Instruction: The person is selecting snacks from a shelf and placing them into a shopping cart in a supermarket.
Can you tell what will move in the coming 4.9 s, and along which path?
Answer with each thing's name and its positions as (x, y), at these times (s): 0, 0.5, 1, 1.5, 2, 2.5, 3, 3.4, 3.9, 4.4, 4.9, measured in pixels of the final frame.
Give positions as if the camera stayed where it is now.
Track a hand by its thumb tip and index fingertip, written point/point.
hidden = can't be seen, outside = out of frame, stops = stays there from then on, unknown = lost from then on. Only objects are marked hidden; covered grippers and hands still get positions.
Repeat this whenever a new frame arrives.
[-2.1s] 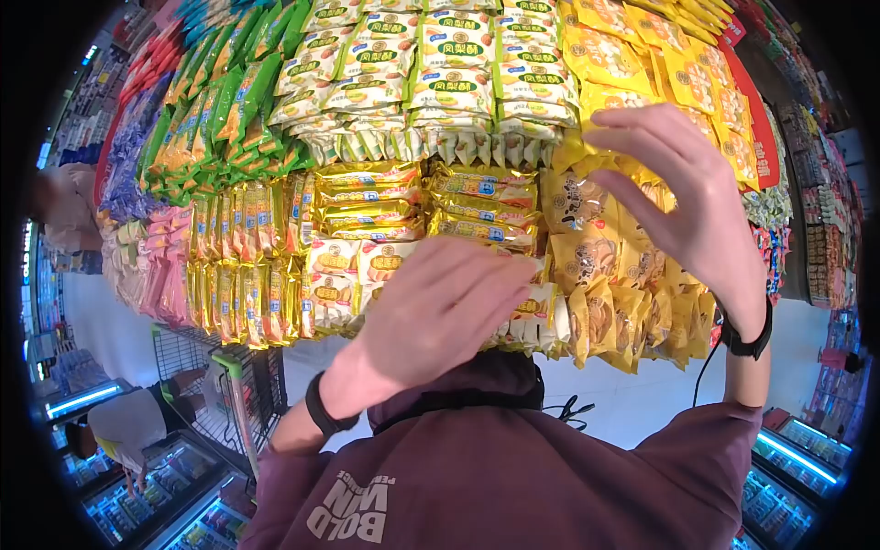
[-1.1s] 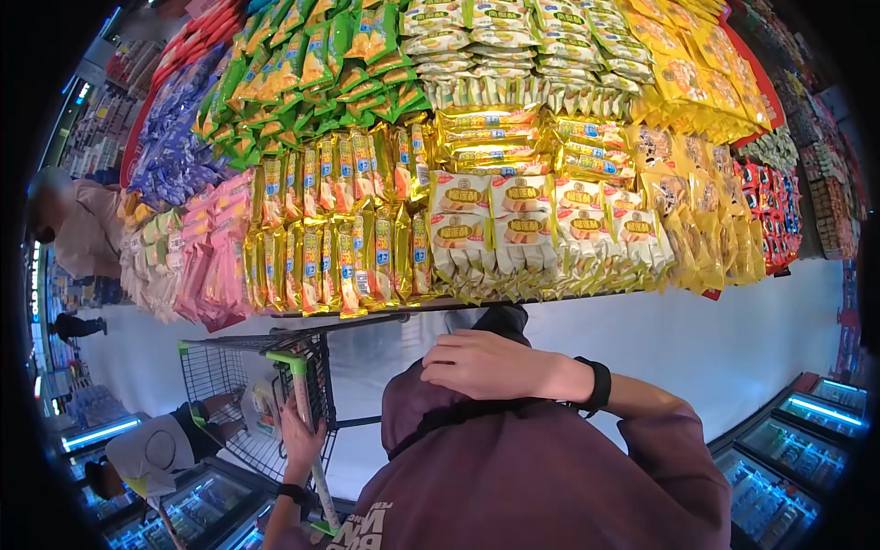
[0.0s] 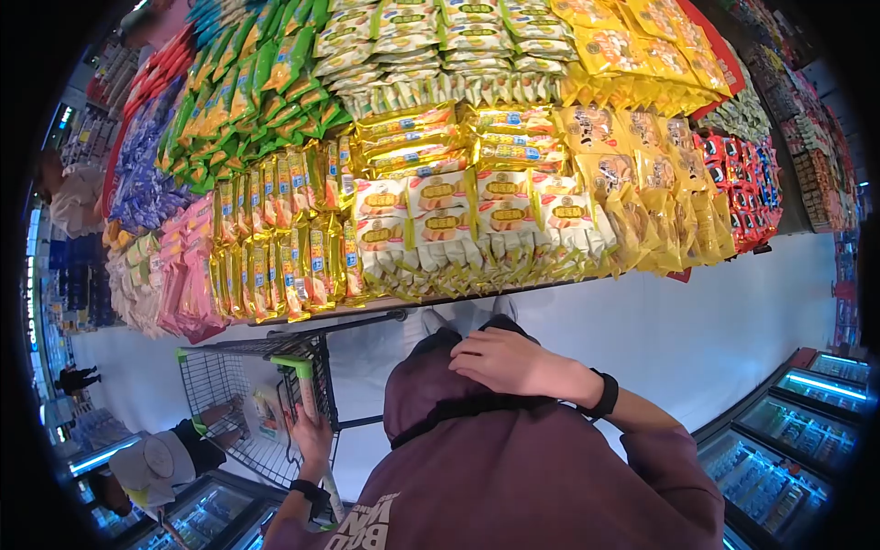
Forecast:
shopping cart with green corners: (254, 410) (281, 411) (289, 414) (307, 427) (303, 429) (308, 415) (306, 405) (308, 406) (313, 415) (320, 410) (320, 410)
pink wafer packet: hidden hidden hidden hidden (334, 350) (334, 350) (336, 349) (327, 362) (329, 386) (529, 349) (671, 307)
left hand: (320, 416)/(300, 403) (359, 413)/(344, 405) (367, 415)/(358, 412) (406, 408)/(392, 399) (407, 405)/(397, 410) (369, 346)/(359, 345) (367, 357)/(359, 349) (346, 355)/(344, 354) (344, 368)/(329, 360) (527, 319)/(511, 315) (601, 307)/(591, 278)
right hand: (470, 376)/(458, 367) (536, 364)/(526, 359) (490, 379)/(481, 376) (416, 406)/(387, 401) (437, 404)/(425, 389) (439, 403)/(428, 388) (437, 401)/(429, 388) (435, 402)/(428, 388) (437, 404)/(434, 390) (537, 359)/(535, 313) (632, 304)/(639, 278)

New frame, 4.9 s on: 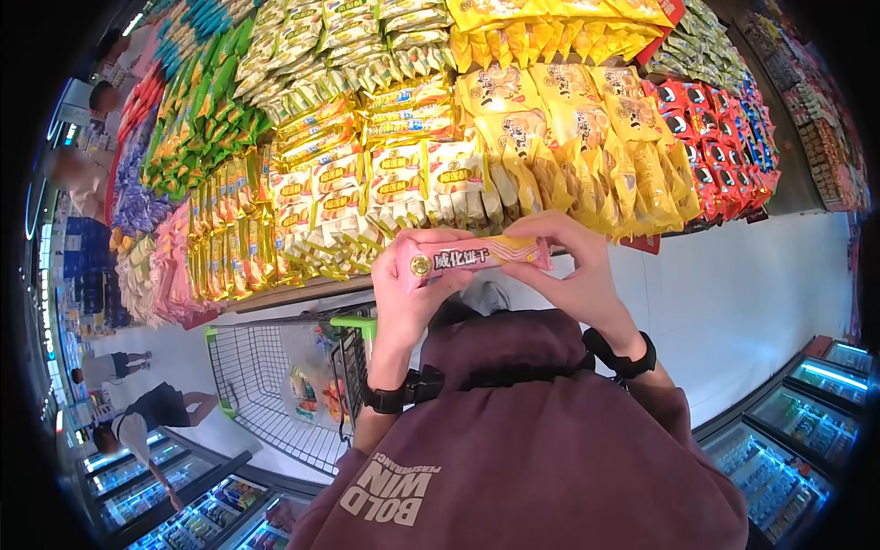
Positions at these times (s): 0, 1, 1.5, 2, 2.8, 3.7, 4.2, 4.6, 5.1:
pink wafer packet: (474, 257) (578, 234) (596, 224) (587, 226) (602, 223) (580, 233) (578, 236) (572, 251) (578, 251)
left hand: (472, 272)/(454, 240) (519, 251)/(512, 229) (535, 257)/(518, 226) (532, 253)/(498, 207) (532, 256)/(513, 213) (517, 250)/(505, 223) (528, 264)/(514, 234) (523, 266)/(506, 241) (510, 260)/(493, 226)
right hand: (512, 268)/(514, 235) (566, 269)/(570, 250) (592, 237)/(579, 223) (575, 251)/(579, 218) (586, 253)/(596, 216) (575, 250)/(582, 208) (572, 255)/(572, 227) (560, 275)/(564, 236) (567, 270)/(578, 233)

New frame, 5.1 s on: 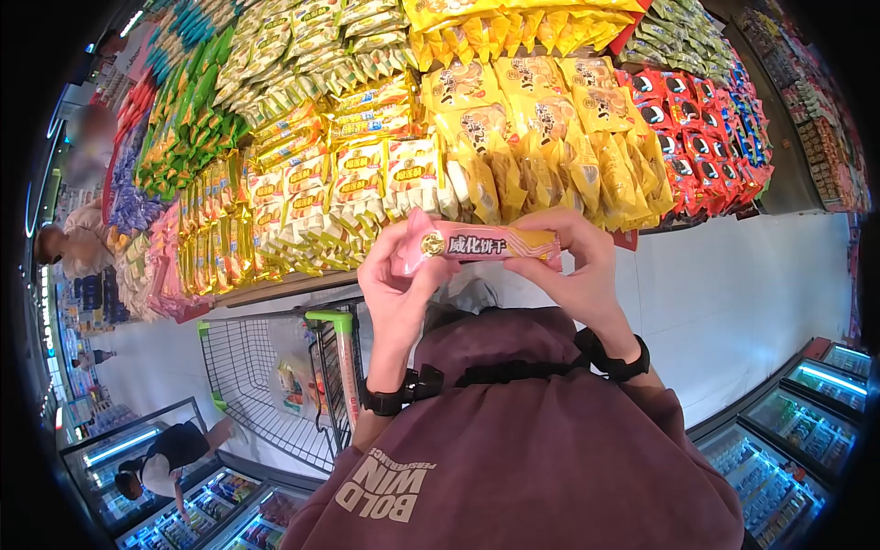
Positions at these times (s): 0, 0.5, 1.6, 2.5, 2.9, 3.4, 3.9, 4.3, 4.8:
pink wafer packet: (480, 245) (487, 243) (495, 221) (495, 214) (497, 228) (489, 229) (480, 227) (468, 231) (476, 240)
left hand: (445, 255)/(430, 222) (408, 227)/(409, 239) (420, 204)/(426, 208) (472, 232)/(454, 193) (478, 250)/(458, 206) (470, 248)/(454, 208) (478, 245)/(458, 197) (471, 244)/(452, 209) (476, 254)/(465, 220)
right hand: (510, 265)/(520, 227) (534, 254)/(554, 213) (569, 210)/(561, 203) (579, 216)/(574, 207) (540, 240)/(548, 203) (534, 243)/(537, 207) (521, 248)/(536, 204) (508, 254)/(515, 220) (502, 270)/(502, 237)

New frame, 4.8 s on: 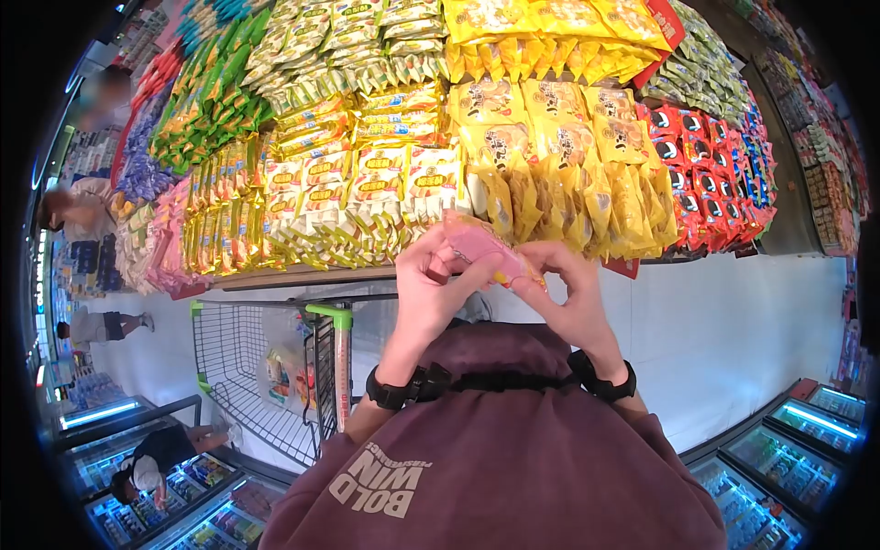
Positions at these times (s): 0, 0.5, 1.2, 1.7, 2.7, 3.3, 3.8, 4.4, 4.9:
shopping cart with green corners: (272, 371) (272, 371) (237, 360) (203, 352) (174, 358) (167, 349) (165, 344) (165, 339) (175, 336)
pink wafer packet: (491, 253) (467, 280) (343, 298) (279, 324) (164, 294) (161, 233) (163, 250) hidden hidden
left hand: (491, 266)/(484, 233) (434, 301)/(426, 277) (354, 331)/(338, 320) (325, 336)/(324, 328) (274, 331)/(264, 319) (268, 327)/(261, 315) (264, 321)/(256, 312) (262, 320)/(254, 312) (270, 323)/(263, 309)
right hand: (514, 284)/(517, 252) (474, 307)/(481, 277) (349, 324)/(348, 292) (281, 338)/(279, 314) (171, 300)/(163, 285) (165, 226)/(161, 218) (165, 229)/(161, 232) (159, 244)/(161, 241) (208, 333)/(202, 325)

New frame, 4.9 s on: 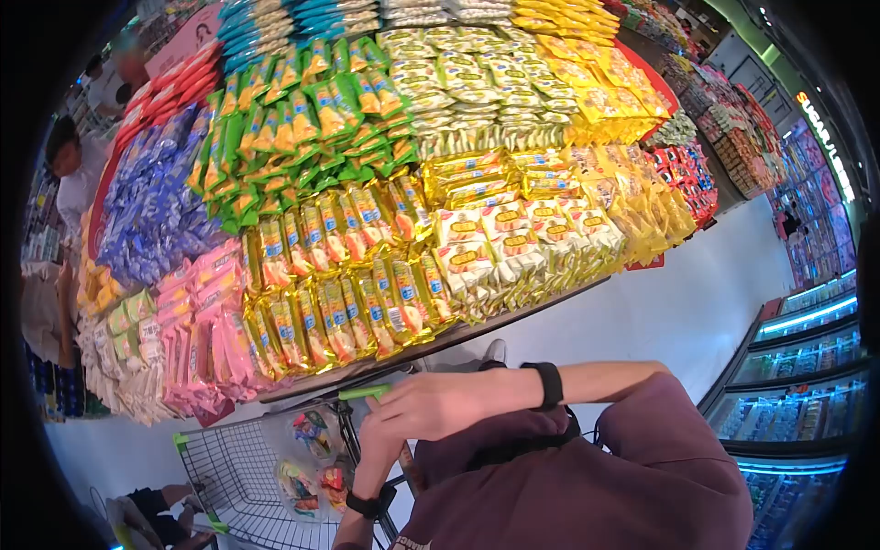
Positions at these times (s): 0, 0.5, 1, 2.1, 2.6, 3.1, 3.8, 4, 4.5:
shopping cart with green corners: (282, 474) (342, 481) (425, 468) (553, 371) (634, 357) (668, 332) (694, 301) (711, 290) (752, 266)
left hand: (406, 410)/(387, 398) (412, 408)/(378, 398) (450, 409)/(412, 393) (566, 380)/(551, 364) (635, 360)/(626, 342) (671, 342)/(663, 329) (695, 311)/(697, 316) (710, 295)/(708, 298) (731, 272)/(730, 271)
right hand: (406, 436)/(386, 431) (562, 369)/(555, 365) (652, 339)/(646, 335) (711, 286)/(707, 283) (730, 273)/(726, 272) (735, 252)/(732, 250) (731, 225)/(728, 225) (731, 227)/(728, 226) (747, 248)/(749, 244)

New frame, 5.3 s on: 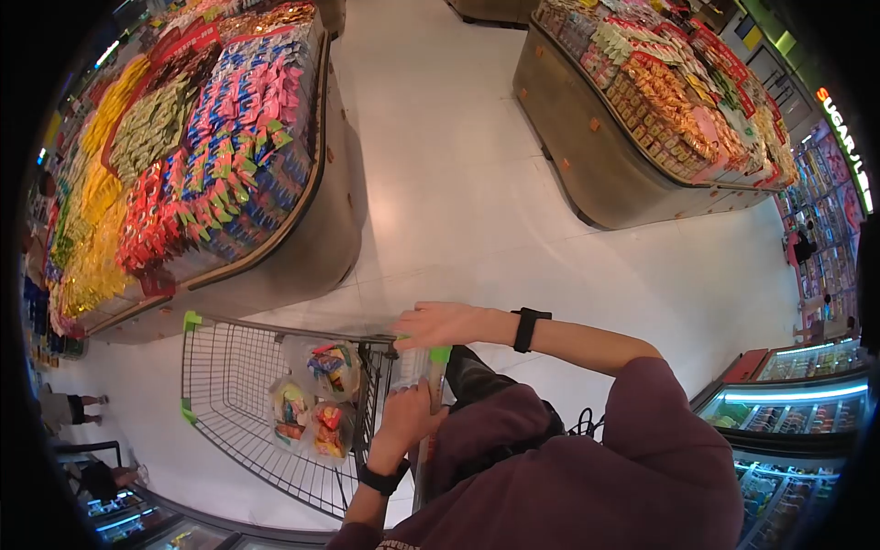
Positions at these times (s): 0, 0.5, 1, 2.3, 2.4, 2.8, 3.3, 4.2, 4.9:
shopping cart with green corners: (291, 406) (336, 428) (410, 426) (481, 288) (474, 273) (430, 197) (410, 132) (382, 96) (383, 109)
left hand: (444, 414)/(422, 391) (484, 472)/(471, 455) (540, 477)/(529, 461) (541, 427)/(521, 424) (505, 411)/(482, 417) (434, 305)/(419, 325) (391, 216)/(383, 231) (367, 151)/(362, 169) (360, 115)/(352, 127)
right hand: (420, 343)/(401, 346) (495, 396)/(483, 397) (563, 414)/(556, 411) (605, 375)/(611, 370) (604, 363)/(607, 357) (579, 295)/(578, 285) (536, 214)/(536, 203) (501, 153)/(498, 144) (495, 148)/(487, 136)

